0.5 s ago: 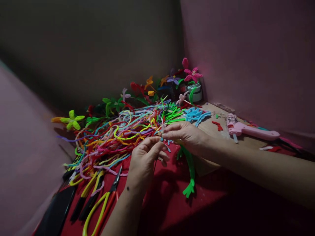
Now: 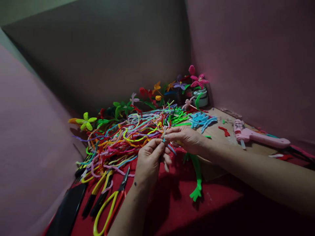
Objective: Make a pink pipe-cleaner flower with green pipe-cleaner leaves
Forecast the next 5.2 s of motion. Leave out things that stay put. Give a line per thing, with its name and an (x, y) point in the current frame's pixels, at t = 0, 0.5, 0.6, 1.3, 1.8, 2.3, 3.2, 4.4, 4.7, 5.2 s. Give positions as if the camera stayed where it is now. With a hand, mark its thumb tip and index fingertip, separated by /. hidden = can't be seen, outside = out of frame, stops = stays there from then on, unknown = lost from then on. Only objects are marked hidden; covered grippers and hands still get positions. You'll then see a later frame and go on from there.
pipe-cleaner flower with long green stem: (194, 161) (196, 168) (196, 167) (195, 166) (195, 166) (195, 163) (195, 163) (196, 166) stops
left hand: (166, 143)/(166, 144) (165, 146)/(166, 145) (164, 145)/(165, 146) (168, 146)/(169, 145) (165, 143)/(165, 148) (168, 145)/(169, 150) (168, 146)/(170, 149) (168, 146)/(168, 153) (167, 148)/(169, 145) (166, 145)/(166, 147)
right hand: (165, 138)/(165, 138) (165, 142)/(164, 143) (165, 143)/(164, 144) (166, 142)/(167, 143) (165, 143)/(164, 141) (167, 144)/(165, 143) (169, 144)/(167, 143) (167, 145)/(165, 148) (166, 141)/(165, 144) (167, 146)/(163, 142)

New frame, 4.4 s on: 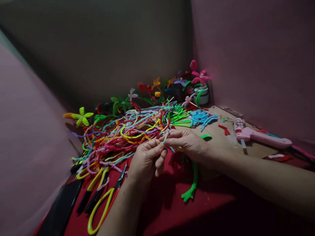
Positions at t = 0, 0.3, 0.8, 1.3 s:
left hand: (166, 144)/(166, 151) (165, 146)/(167, 143) (165, 142)/(164, 145) (167, 143)/(167, 145)
right hand: (166, 143)/(163, 146) (165, 138)/(164, 141) (165, 144)/(161, 139) (167, 142)/(166, 137)

